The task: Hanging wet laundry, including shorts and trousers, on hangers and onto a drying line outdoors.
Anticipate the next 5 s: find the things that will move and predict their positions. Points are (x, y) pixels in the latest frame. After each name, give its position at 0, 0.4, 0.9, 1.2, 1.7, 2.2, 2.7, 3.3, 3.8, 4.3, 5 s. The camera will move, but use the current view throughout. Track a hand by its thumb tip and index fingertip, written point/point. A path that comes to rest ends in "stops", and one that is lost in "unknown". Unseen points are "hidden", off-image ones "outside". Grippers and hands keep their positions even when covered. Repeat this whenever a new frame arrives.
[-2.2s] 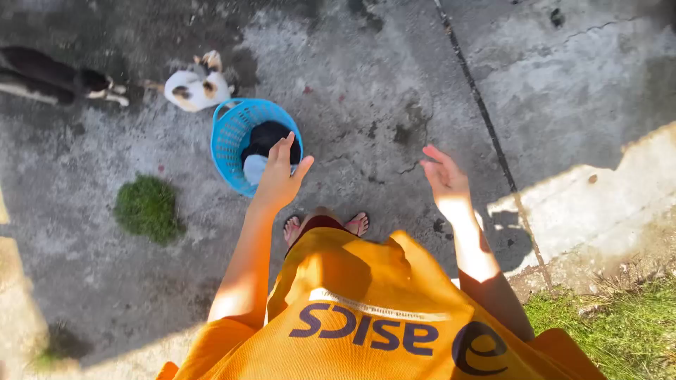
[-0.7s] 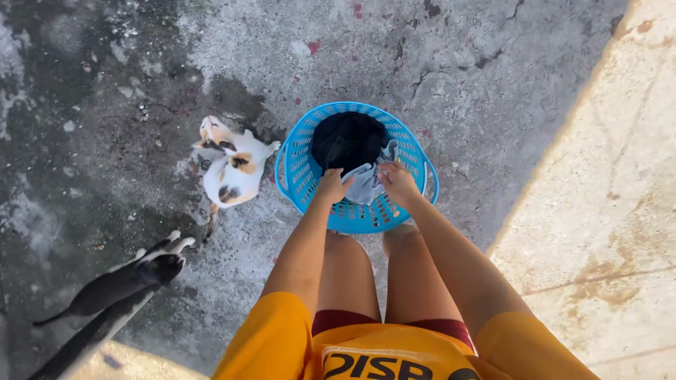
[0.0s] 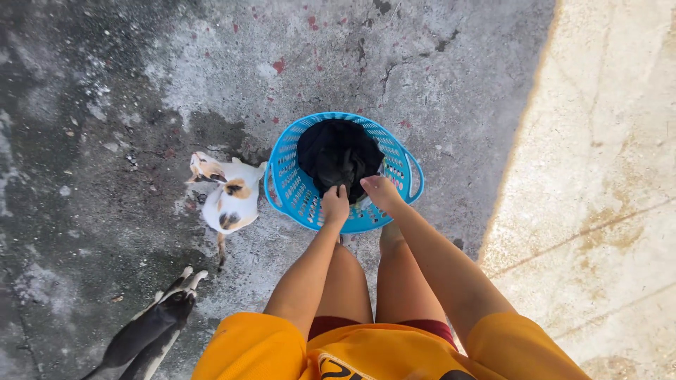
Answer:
dark olive shorts: (344, 171) (382, 186) (470, 243) (669, 347) outside outside (482, 350) (482, 346) outside (524, 341) (507, 369)
left hand: (345, 183)/(340, 189) (405, 230)/(402, 237) (447, 204)/(438, 153) (594, 356)/(662, 346) outside outside outside/(476, 336) (449, 334)/(467, 280) outside/(493, 307) (439, 360)/(445, 274) (518, 373)/(564, 321)
right hand: (359, 182)/(361, 181) (404, 159)/(384, 170) (518, 284)/(509, 230) outside/(634, 326) outside outside (558, 341)/(549, 316) outside/(561, 338) outside outside/(649, 363) outside/(608, 350)

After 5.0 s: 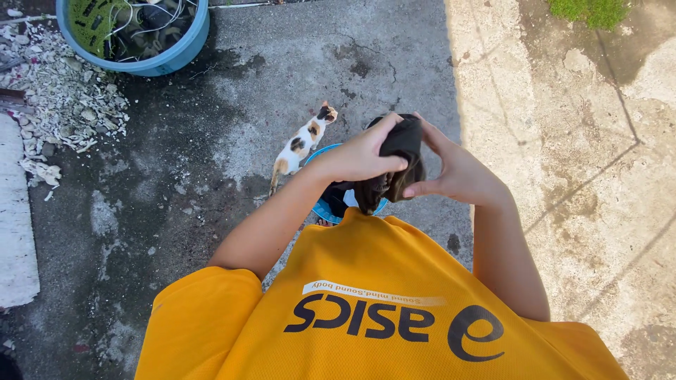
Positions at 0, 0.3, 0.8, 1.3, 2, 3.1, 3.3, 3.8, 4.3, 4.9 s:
dark olive shorts: (391, 164) (380, 161) (371, 166) (364, 150) (339, 143) (332, 188) (337, 185) (306, 160) (334, 144) (320, 161)
left hand: (396, 162)/(406, 128) (350, 155)/(350, 134) (337, 181)/(343, 149) (327, 172)/(347, 142) (321, 151)/(332, 125) (309, 188)/(292, 177) (280, 200)/(258, 180) (221, 164)/(199, 152) (232, 160)/(217, 142) (247, 183)/(221, 175)
right hand: (405, 185)/(416, 120) (423, 146)/(417, 142) (398, 160)/(391, 148) (390, 139)/(384, 118) (378, 145)/(382, 136) (351, 174)/(359, 179) (382, 158)/(364, 164) (443, 118)/(415, 117) (448, 87)/(461, 77) (409, 125)/(432, 108)

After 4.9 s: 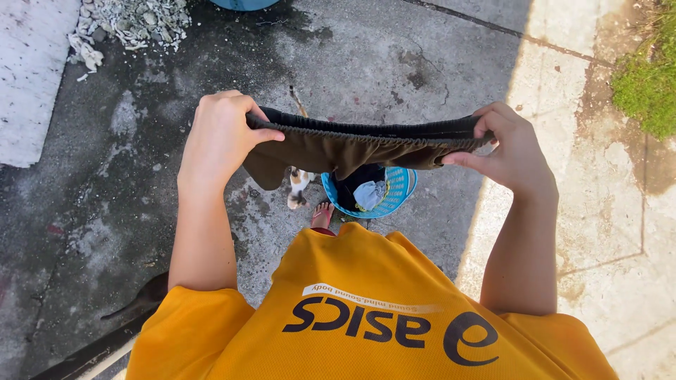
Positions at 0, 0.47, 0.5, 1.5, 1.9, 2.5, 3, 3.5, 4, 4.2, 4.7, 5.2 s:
dark olive shorts: (354, 148) (359, 155) (359, 156) (240, 141) (230, 103) outside outside outside outside outside outside outside
left hand: (278, 139)/(259, 121) (272, 149)/(249, 135) (272, 148)/(250, 134) (156, 148)/(130, 133) (138, 92)/(114, 78) outside outside unknown
right hand: (451, 150)/(480, 143) (456, 143)/(471, 134) (455, 143)/(468, 132) (340, 112)/(348, 104) (340, 87)/(345, 78) outside outside unknown

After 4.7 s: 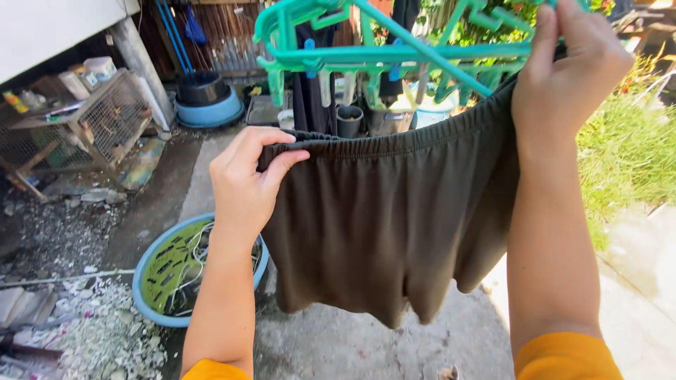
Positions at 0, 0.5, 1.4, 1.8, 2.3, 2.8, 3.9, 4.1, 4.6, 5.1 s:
dark olive shorts: (391, 216) (411, 228) (396, 307) (356, 306) (355, 313) (379, 318) outside outside outside outside
teal plastic hanger: (444, 26) (423, 73) (428, 252) (365, 246) (336, 281) (378, 290) outside outside outside outside
left hand: (304, 153)/(285, 141) (316, 177)/(288, 159) (333, 286)/(326, 263) (290, 269)/(270, 255) (274, 282)/(253, 271) (323, 283)/(304, 271) outside outside outside outside
right hand: (555, 22)/(553, 5) (565, 123)/(565, 103) (495, 260)/(491, 251) (463, 323)/(472, 298) (469, 319)/(483, 304) (475, 332)/(465, 303) outside outside outside outside

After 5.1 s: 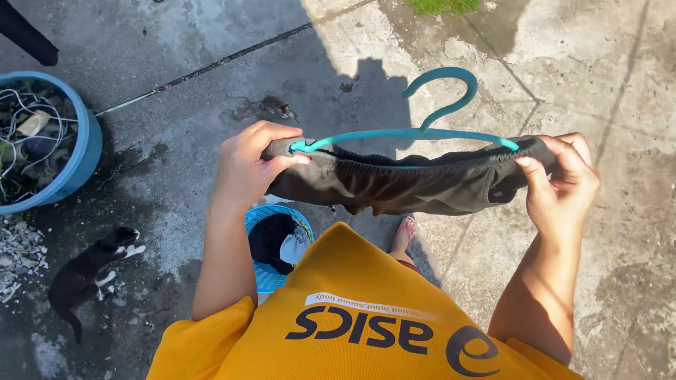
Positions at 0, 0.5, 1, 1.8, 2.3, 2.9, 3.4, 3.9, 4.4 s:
dark olive shorts: (401, 185) (474, 90) outside outside outside outside outside outside outside
teal plastic hanger: (417, 135) (475, 66) outside outside outside outside outside hidden outside
left hand: (308, 156)/(293, 131) (401, 113)/(384, 100) outside outside outside outside outside unknown
right hand: (519, 157)/(531, 147) (554, 38)/(564, 19) outside outside outside outside outside unknown

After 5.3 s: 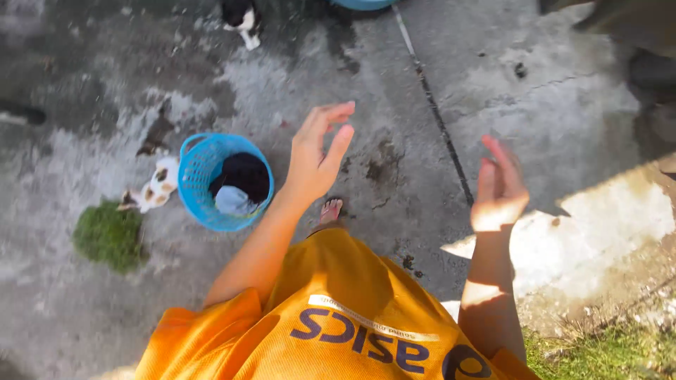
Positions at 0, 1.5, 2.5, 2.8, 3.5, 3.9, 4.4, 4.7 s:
black trousers: (245, 173) (245, 173) (245, 173) (233, 168) (221, 162) (206, 153) (200, 147) (188, 110)
light blue cloth: (235, 202) (235, 202) (223, 204) (257, 196) (257, 196) (257, 196) hidden hidden
left hand: (351, 131)/(349, 107) (187, 161)/(192, 154) (221, 204)/(223, 201) (223, 190)/(225, 186) (212, 196)/(217, 198) (195, 165)/(210, 168) (216, 151)/(233, 147) (159, 141)/(187, 140)
right hand: (495, 163)/(497, 140) (226, 170)/(233, 164) (226, 200)/(240, 202) (229, 203)/(235, 205) (242, 181)/(237, 186) (226, 177)/(218, 172) (210, 168)/(228, 158) (209, 140)/(221, 130)

